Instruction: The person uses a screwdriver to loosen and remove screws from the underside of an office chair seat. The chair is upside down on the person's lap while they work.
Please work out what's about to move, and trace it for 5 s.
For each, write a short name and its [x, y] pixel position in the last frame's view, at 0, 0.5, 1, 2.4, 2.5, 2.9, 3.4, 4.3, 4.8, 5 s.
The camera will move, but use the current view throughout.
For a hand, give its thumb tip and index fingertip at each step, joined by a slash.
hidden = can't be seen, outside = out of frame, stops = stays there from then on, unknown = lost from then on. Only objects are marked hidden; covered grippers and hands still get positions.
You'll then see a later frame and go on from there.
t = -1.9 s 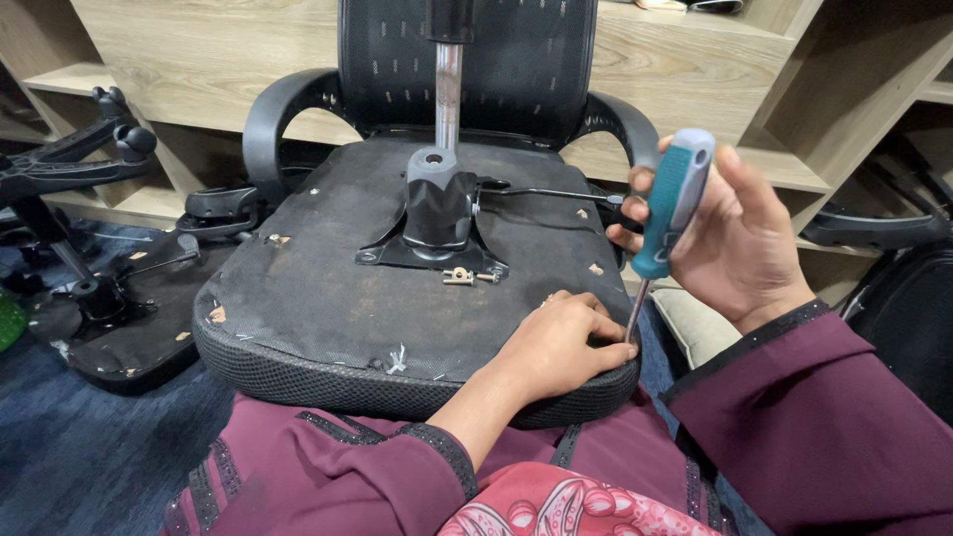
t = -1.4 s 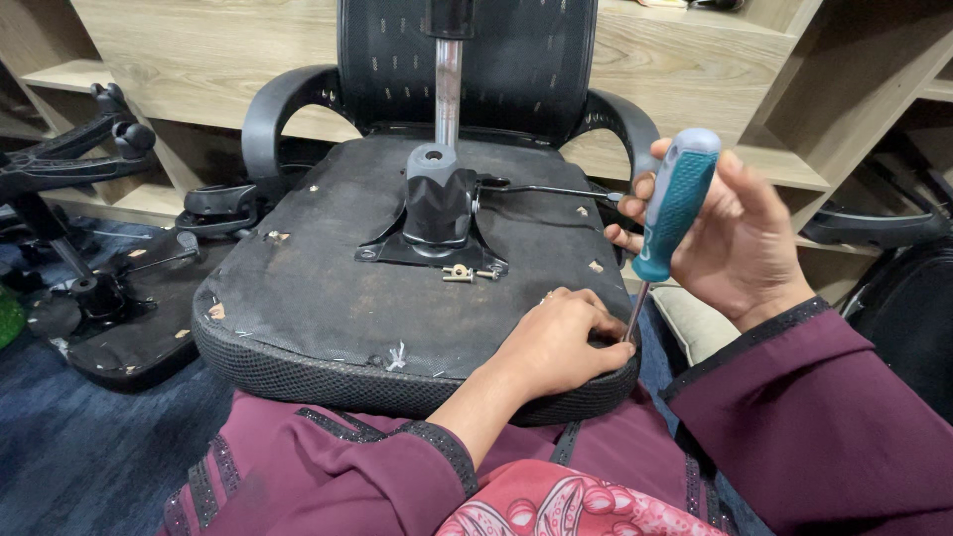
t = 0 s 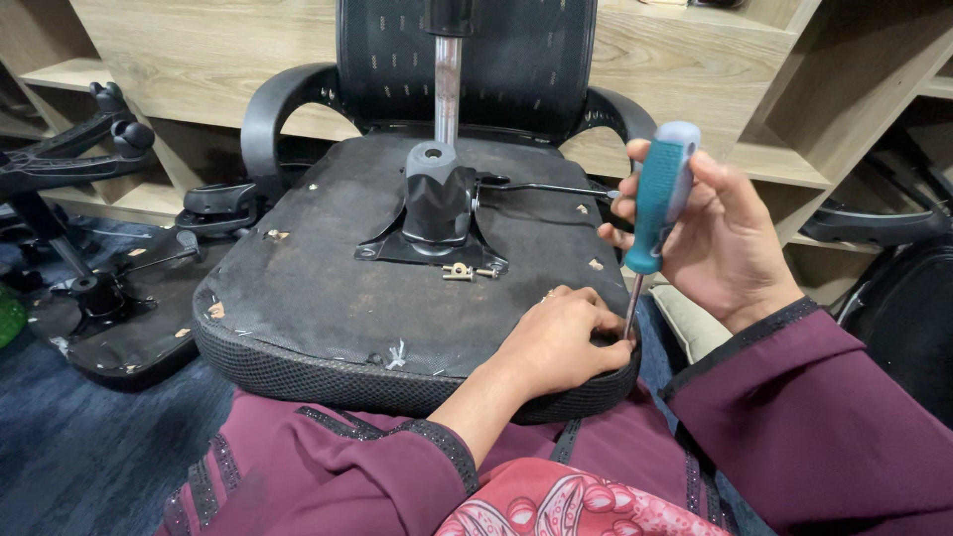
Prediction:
right hand: [700, 159]/[636, 151] [701, 160]/[641, 154] [682, 179]/[643, 167] [714, 160]/[649, 157] [716, 154]/[649, 159] [710, 165]/[639, 153] [723, 155]/[644, 153] [707, 161]/[654, 152] [719, 151]/[657, 154] [706, 153]/[645, 167]

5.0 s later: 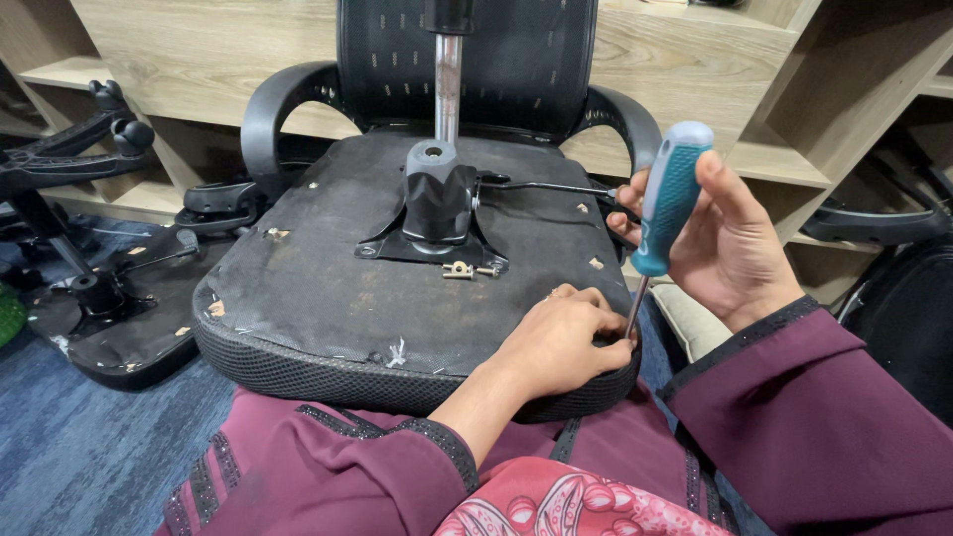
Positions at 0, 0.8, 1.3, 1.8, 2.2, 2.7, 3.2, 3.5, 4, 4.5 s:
teal and grey screwdriver: [661, 223] [660, 216] [651, 215] [664, 212] [658, 216] [645, 215] [637, 215] [625, 217] [615, 220] [613, 218]
left hand: [628, 349]/[625, 333] [628, 349]/[625, 336] [626, 348]/[622, 337] [627, 346]/[623, 334] [626, 332]/[631, 321] [641, 318]/[627, 311] [640, 313]/[619, 314] [636, 303]/[638, 301] [629, 303]/[634, 291] [624, 295]/[633, 283]
right hand: [708, 150]/[647, 165] [705, 157]/[642, 155] [694, 159]/[634, 146] [687, 167]/[666, 150] [709, 150]/[637, 148] [682, 155]/[627, 141] [646, 191]/[610, 170] [651, 192]/[606, 190] [639, 204]/[605, 204] [632, 225]/[599, 217]

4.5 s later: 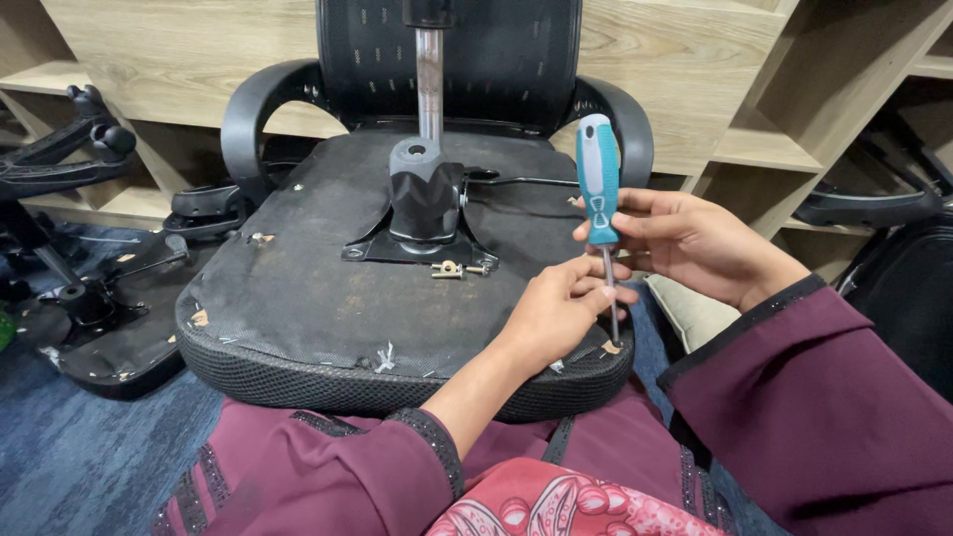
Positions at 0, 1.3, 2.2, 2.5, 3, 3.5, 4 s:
left hand: [615, 288]/[623, 276] [619, 304]/[601, 294] [621, 310]/[608, 298] [619, 311]/[616, 304] stops
right hand: [620, 218]/[587, 210] [613, 231]/[583, 207] [605, 234]/[571, 211] [607, 227]/[574, 208] [610, 223]/[578, 201] stops

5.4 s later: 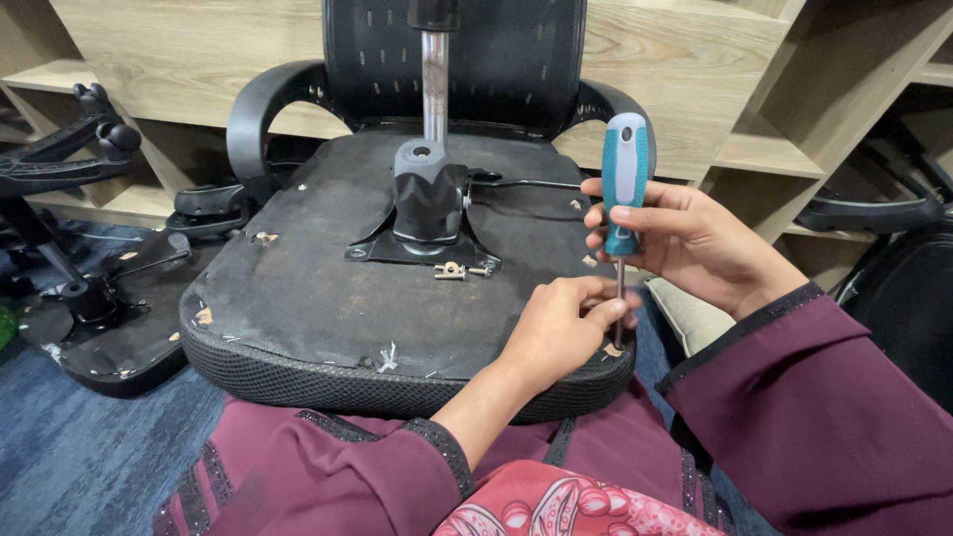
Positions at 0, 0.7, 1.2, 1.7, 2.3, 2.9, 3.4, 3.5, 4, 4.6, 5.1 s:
left hand: [633, 301]/[628, 298] [628, 308]/[605, 311] [625, 313]/[605, 311] [618, 303]/[625, 299] [626, 312]/[610, 312] [625, 311]/[599, 313] [621, 304]/[602, 307] [622, 300]/[605, 299] [624, 300]/[616, 293] [623, 301]/[632, 297] [628, 312]/[621, 310]

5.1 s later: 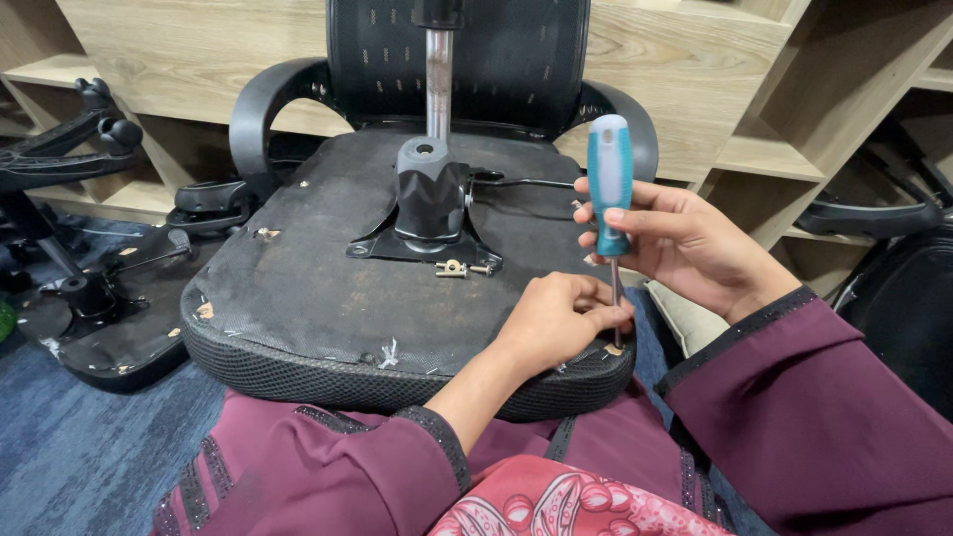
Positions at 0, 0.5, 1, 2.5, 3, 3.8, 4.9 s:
left hand: [629, 312]/[621, 310] [627, 304]/[621, 303] [627, 297]/[632, 297] [629, 310]/[610, 300] [631, 307]/[617, 296] [620, 304]/[601, 302] [626, 320]/[603, 314]

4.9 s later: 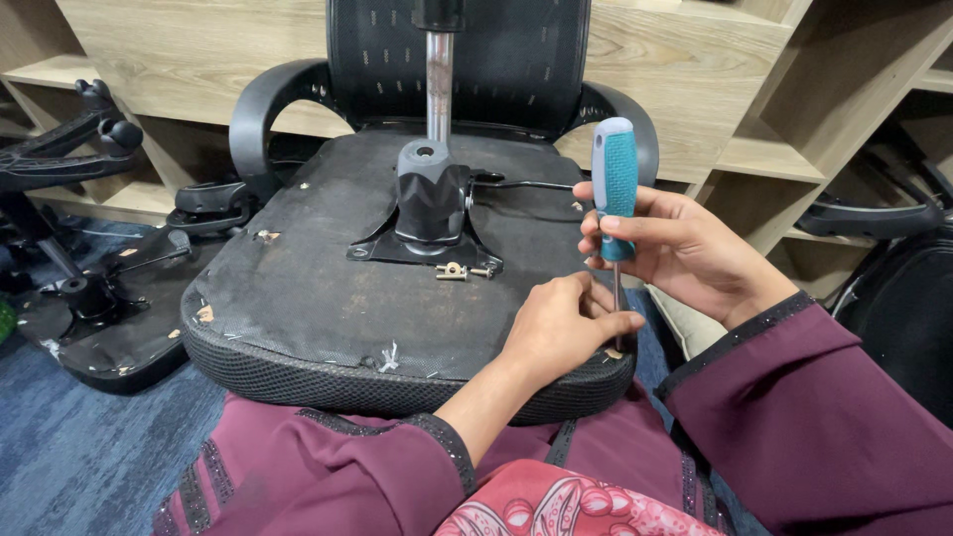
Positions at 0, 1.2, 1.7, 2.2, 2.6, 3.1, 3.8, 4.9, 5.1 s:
left hand: [628, 323]/[604, 317] [630, 315]/[624, 316] [627, 314]/[623, 307] [624, 312]/[624, 308] [631, 314]/[628, 306] [627, 317]/[622, 315] [627, 323]/[601, 317] [622, 319]/[608, 310] [626, 322]/[621, 298]

